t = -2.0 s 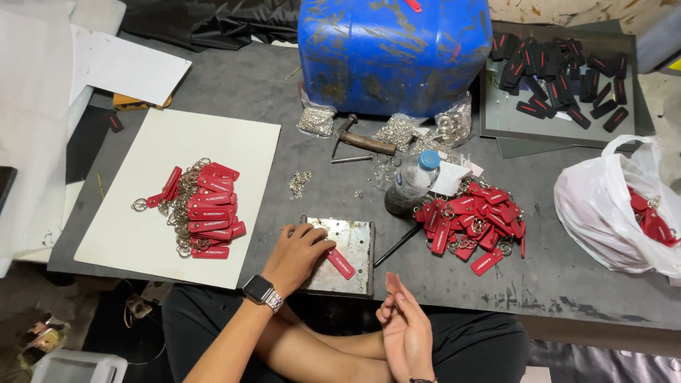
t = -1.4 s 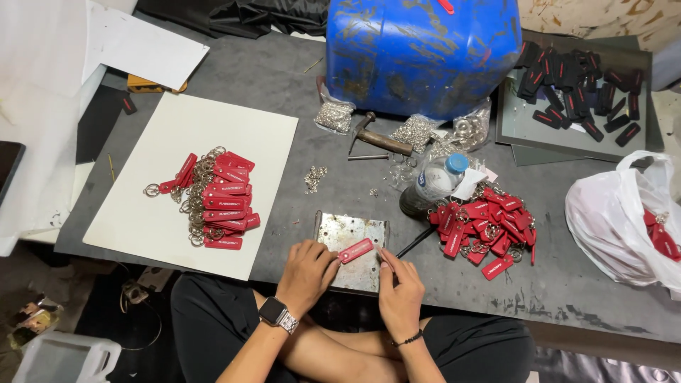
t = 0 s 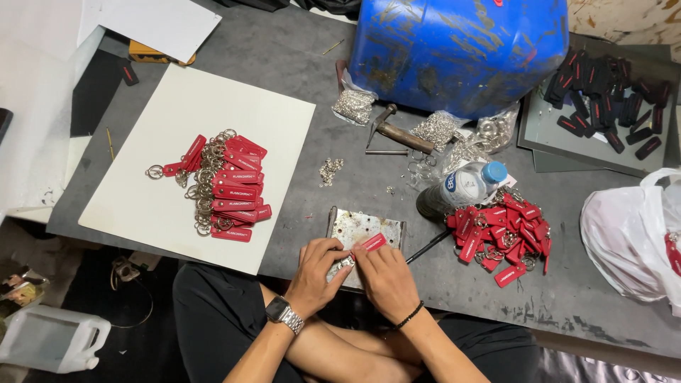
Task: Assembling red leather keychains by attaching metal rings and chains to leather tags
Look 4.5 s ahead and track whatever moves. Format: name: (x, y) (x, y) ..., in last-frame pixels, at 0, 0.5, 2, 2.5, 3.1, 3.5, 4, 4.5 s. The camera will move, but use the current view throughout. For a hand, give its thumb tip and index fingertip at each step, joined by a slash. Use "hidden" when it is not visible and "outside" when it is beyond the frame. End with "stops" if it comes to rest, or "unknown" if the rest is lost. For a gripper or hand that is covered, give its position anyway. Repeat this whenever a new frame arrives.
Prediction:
right hand: (360, 267)/(356, 243) (379, 249)/(371, 234) (371, 269)/(373, 245) (361, 279)/(358, 253) (383, 243)/(383, 232) (385, 244)/(379, 231) (401, 236)/(394, 224) (367, 265)/(366, 248)

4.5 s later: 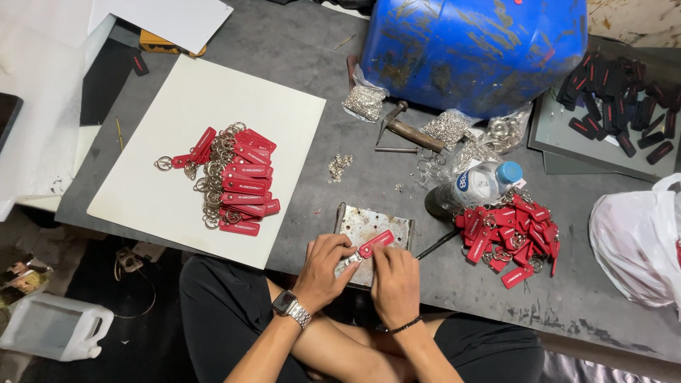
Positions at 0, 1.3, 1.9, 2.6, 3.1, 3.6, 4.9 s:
red leather keychain with metal ring: (372, 245) (375, 242) (376, 240) (375, 244) (376, 247) (380, 262) (370, 258)
small brownish wiping pad: hidden hidden hidden hidden (385, 273) (405, 275) hidden
right hand: (375, 263)/(375, 245) (370, 262)/(367, 243) (374, 251)/(362, 243) (363, 276)/(365, 252) (393, 287)/(385, 270) (417, 291)/(411, 271) (384, 254)/(374, 252)

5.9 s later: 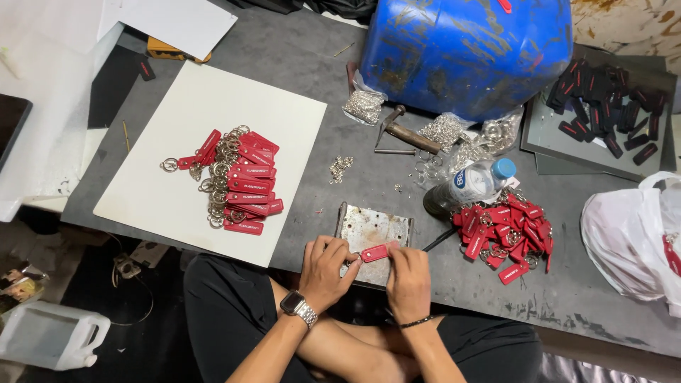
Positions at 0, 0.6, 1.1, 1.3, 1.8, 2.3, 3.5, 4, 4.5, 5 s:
small brownish wiping pad: hidden hidden hidden hidden hidden hidden (415, 273) (413, 273) (404, 252) hidden
left hand: (359, 261)/(352, 259) (357, 263)/(351, 260) (361, 262)/(353, 262) (357, 263)/(351, 260) (358, 262)/(351, 260) (357, 262)/(352, 260) (362, 259)/(357, 255) (358, 261)/(356, 244) (357, 267)/(354, 255) (358, 267)/(353, 256)
right hand: (392, 261)/(389, 247) (376, 274)/(372, 259) (395, 251)/(389, 244) (383, 262)/(380, 246) (369, 266)/(365, 250) (372, 270)/(365, 252) (425, 289)/(421, 274) (421, 287)/(419, 274) (408, 263)/(405, 248) (386, 259)/(387, 239)

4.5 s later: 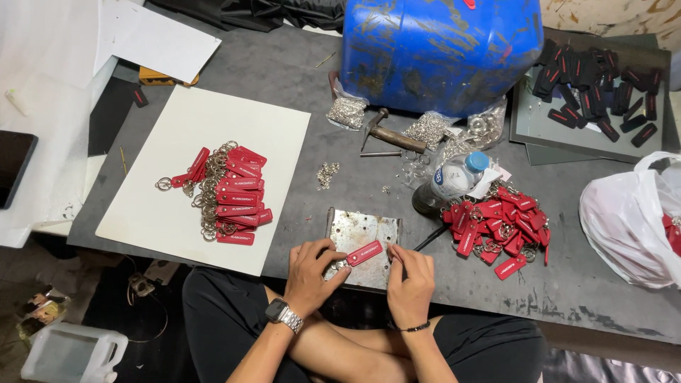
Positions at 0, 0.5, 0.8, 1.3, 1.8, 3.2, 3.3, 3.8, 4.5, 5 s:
red leather keychain with metal ring: (361, 254) (357, 257) (359, 256) (362, 250) (362, 252) (295, 231) (276, 212) (248, 156) stops
small brownish wiping pad: (390, 250) hidden hidden hidden hidden (333, 216) (305, 213) (266, 166) (339, 255) (373, 292)
left hand: (347, 269)/(343, 257) (348, 268)/(343, 258) (348, 268)/(344, 259) (345, 268)/(340, 259) (348, 270)/(341, 259) (272, 234)/(269, 222) (249, 213)/(250, 207) (217, 165)/(218, 157) (326, 265)/(327, 256) (364, 288)/(367, 284)
right hand: (395, 261)/(391, 246) (374, 259)/(374, 239) (377, 254)/(377, 238) (348, 270)/(344, 248) (357, 281)/(352, 257) (342, 240)/(336, 226) (317, 222)/(311, 211) (272, 173)/(269, 162) (352, 269)/(352, 257) (388, 304)/(385, 275)

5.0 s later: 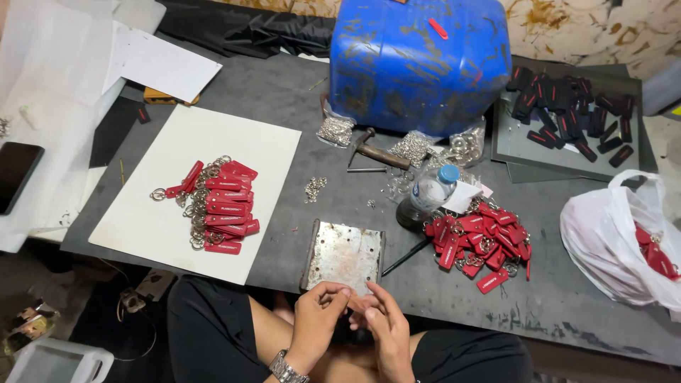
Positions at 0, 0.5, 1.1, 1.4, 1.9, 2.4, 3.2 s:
clear plastic bottle with blue cap: (425, 198) (425, 198) (425, 198) (425, 198) (432, 203) (405, 231) (410, 230)
small brownish wiping pad: (355, 301) (365, 302) (370, 294) (403, 278) (446, 251) (448, 262) (453, 256)
left hand: (346, 297)/(349, 294) (364, 305)/(368, 300) (366, 296)/(367, 294) (375, 254)/(374, 239) (429, 226)/(424, 187) (387, 237)/(413, 215) (383, 238)/(415, 210)
right hand: (370, 313)/(368, 286) (370, 309)/(361, 307) (379, 304)/(368, 295) (413, 287)/(401, 275) (455, 267)/(445, 252) (447, 273)/(443, 258) (457, 275)/(450, 254)

